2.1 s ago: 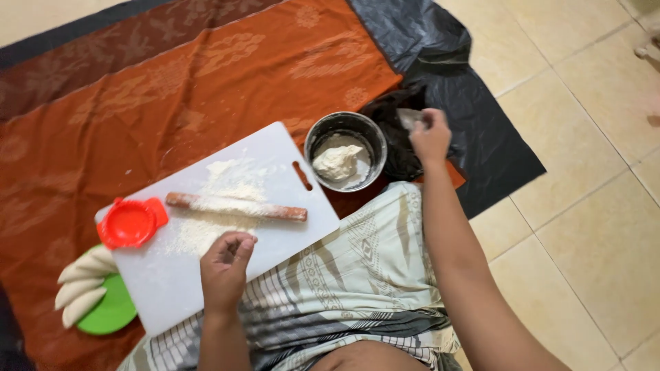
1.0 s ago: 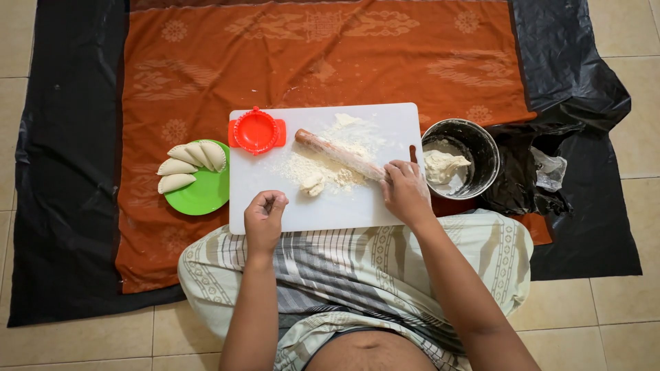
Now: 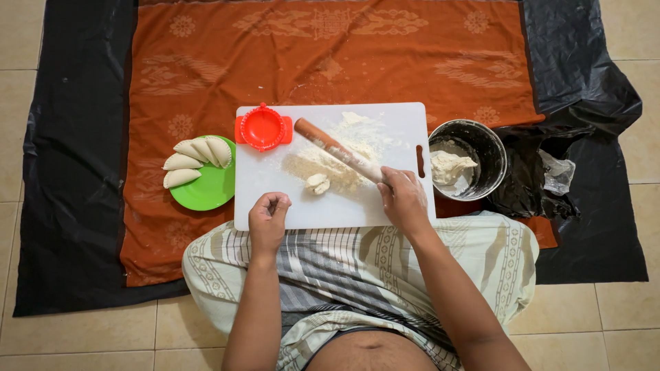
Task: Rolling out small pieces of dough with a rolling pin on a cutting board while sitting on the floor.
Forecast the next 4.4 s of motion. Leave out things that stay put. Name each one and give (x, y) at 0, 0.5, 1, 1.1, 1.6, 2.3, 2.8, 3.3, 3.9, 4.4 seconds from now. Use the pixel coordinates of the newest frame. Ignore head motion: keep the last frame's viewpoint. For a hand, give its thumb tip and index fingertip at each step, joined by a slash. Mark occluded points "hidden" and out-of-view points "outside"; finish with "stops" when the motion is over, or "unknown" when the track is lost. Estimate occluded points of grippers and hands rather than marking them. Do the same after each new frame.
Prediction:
floured wooden rolling pin: (343, 155) (338, 172) (358, 147) (363, 140) (345, 163) (342, 163) (330, 160) (302, 151) (287, 142) (285, 143)
small piece of dough: (318, 183) (318, 183) (318, 183) (318, 183) (318, 183) (318, 183) (318, 183) (319, 186) (295, 192) (295, 192)
left hand: (286, 197)/(287, 199) (291, 199)/(293, 201) (286, 202)/(289, 203) (287, 202)/(289, 203) (293, 203)/(294, 203) (287, 184)/(282, 165) (297, 191)/(283, 176) (285, 194)/(273, 198) (274, 189)/(267, 189) (275, 190)/(267, 190)
right hand: (381, 185)/(383, 170) (367, 204)/(369, 188) (390, 175)/(391, 169) (394, 171)/(396, 162) (375, 192)/(377, 179) (383, 182)/(381, 170) (371, 178)/(369, 171) (314, 199)/(323, 173) (320, 195)/(319, 158) (306, 190)/(300, 157)

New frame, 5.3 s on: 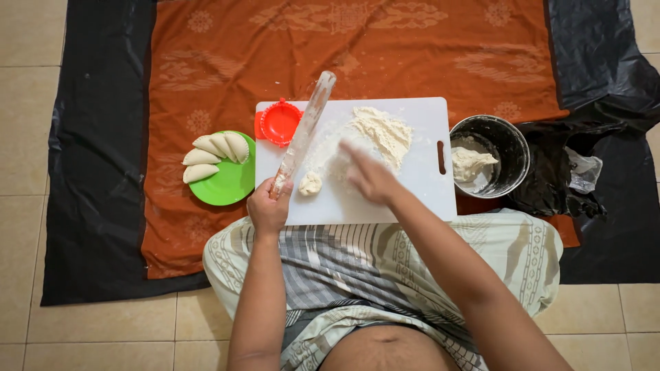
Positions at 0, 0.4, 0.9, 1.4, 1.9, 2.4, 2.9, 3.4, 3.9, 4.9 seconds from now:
right hand: (343, 177)/(339, 142) (380, 176)/(371, 142) (343, 169)/(351, 137) (336, 173)/(339, 143) (349, 183)/(361, 151) (336, 176)/(344, 148) (343, 214)/(335, 179) (339, 210)/(338, 175) (326, 192)/(328, 160) (351, 215)/(356, 178)

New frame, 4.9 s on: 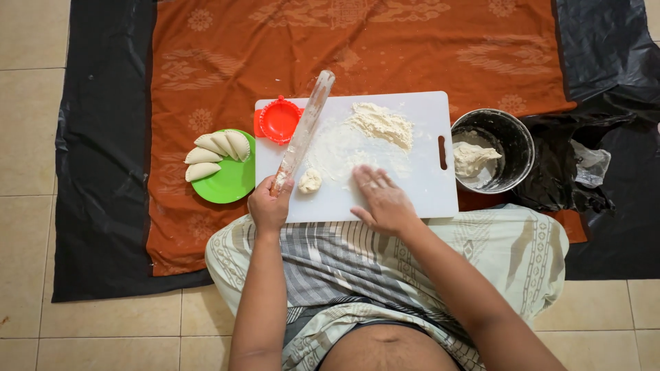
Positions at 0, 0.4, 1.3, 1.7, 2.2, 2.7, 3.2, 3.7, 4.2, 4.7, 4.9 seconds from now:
floured wooden rolling pin: (303, 133) (303, 132) (302, 131) (303, 130) (302, 131) (302, 133) (305, 134) (307, 133) (312, 137) (358, 179) (362, 174)
small piece of dough: (309, 181) (309, 181) (309, 182) (368, 174) (362, 173) (389, 163) (394, 169) (374, 176) (353, 182) stops
left hand: (291, 180)/(283, 180) (291, 179)/(283, 179) (292, 179)/(283, 179) (292, 178)/(284, 178) (291, 178)/(284, 179) (291, 180)/(283, 181) (293, 180)/(284, 180) (295, 180)/(285, 180) (295, 186)/(287, 180) (325, 192)/(318, 176) (333, 188)/(324, 170)
right hand: (350, 212)/(355, 174) (318, 203)/(327, 167) (310, 201)/(309, 171) (367, 179)/(359, 169) (356, 180)/(362, 161) (381, 158)/(376, 157) (376, 165)/(386, 168) (336, 178)/(354, 173) (365, 159)/(364, 143) (393, 184)/(397, 166) (397, 183)/(398, 161)

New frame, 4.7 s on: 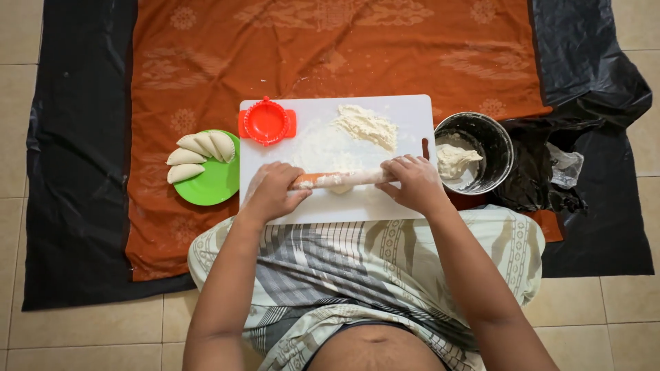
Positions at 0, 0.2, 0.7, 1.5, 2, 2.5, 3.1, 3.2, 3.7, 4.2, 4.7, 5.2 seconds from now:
floured wooden rolling pin: (343, 179) (348, 175) (357, 175) (355, 176) (349, 172) (353, 173) (339, 174) (338, 177) (338, 175) (327, 156) (296, 135) (294, 136)
small piece of dough: (339, 184) (339, 184) (339, 184) (339, 184) (339, 184) (339, 184) (339, 184) (339, 184) (339, 184) (339, 184) (347, 174) hidden
left hand: (311, 193)/(304, 176) (319, 189)/(310, 171) (310, 193)/(312, 173) (319, 197)/(303, 189) (296, 165)/(301, 177) (308, 174)/(309, 200) (283, 169)/(287, 190) (287, 173)/(294, 194) (292, 178)/(287, 186) (304, 189)/(287, 184) (294, 180)/(287, 191) (295, 181)/(287, 192)
right hand: (379, 184)/(383, 167) (383, 184)/(384, 162) (339, 185)/(354, 163) (324, 211)/(332, 170) (307, 205)/(317, 166) (307, 213)/(312, 173) (331, 189)/(347, 157) (330, 188)/(353, 156) (359, 185)/(367, 158) (355, 190)/(359, 171) (353, 170)/(348, 155) (351, 180)/(346, 160)

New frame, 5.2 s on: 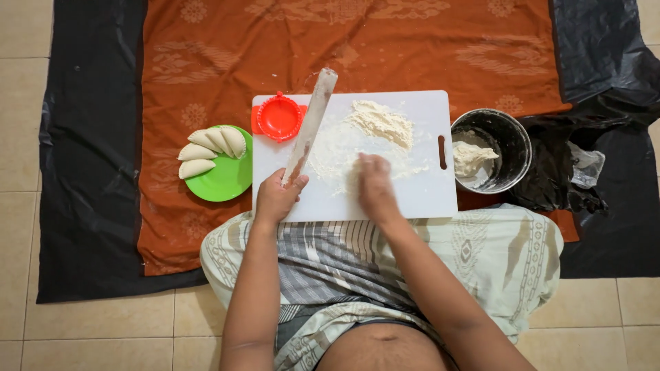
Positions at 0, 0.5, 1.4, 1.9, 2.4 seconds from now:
right hand: (364, 176)/(359, 155) (366, 171)/(358, 156) (370, 201)/(360, 166) (389, 177)/(384, 151) (317, 178)/(318, 154)

